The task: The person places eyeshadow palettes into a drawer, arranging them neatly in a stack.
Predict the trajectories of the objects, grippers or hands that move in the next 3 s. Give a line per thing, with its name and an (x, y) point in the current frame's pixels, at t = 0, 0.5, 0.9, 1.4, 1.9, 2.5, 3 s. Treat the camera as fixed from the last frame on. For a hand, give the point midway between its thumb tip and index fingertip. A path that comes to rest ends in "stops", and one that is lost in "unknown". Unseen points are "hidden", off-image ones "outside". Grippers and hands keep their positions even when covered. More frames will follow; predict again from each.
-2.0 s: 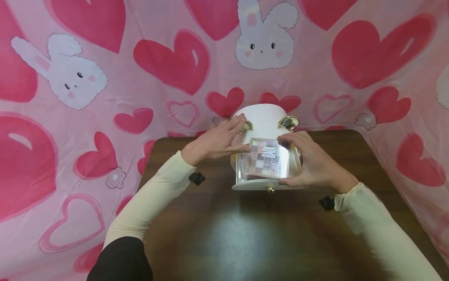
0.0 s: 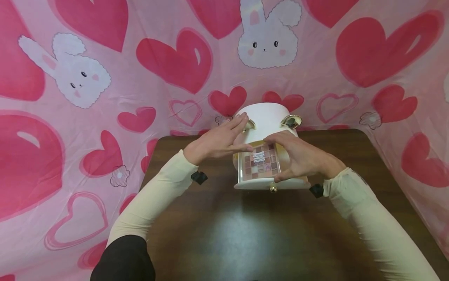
white drawer with gold knob: (272, 179) (272, 179) (272, 179) (272, 179) (272, 177) (272, 173) (269, 156)
right hand: (270, 162) (272, 159) (285, 165) (281, 190) (274, 191) (273, 187) (271, 167)

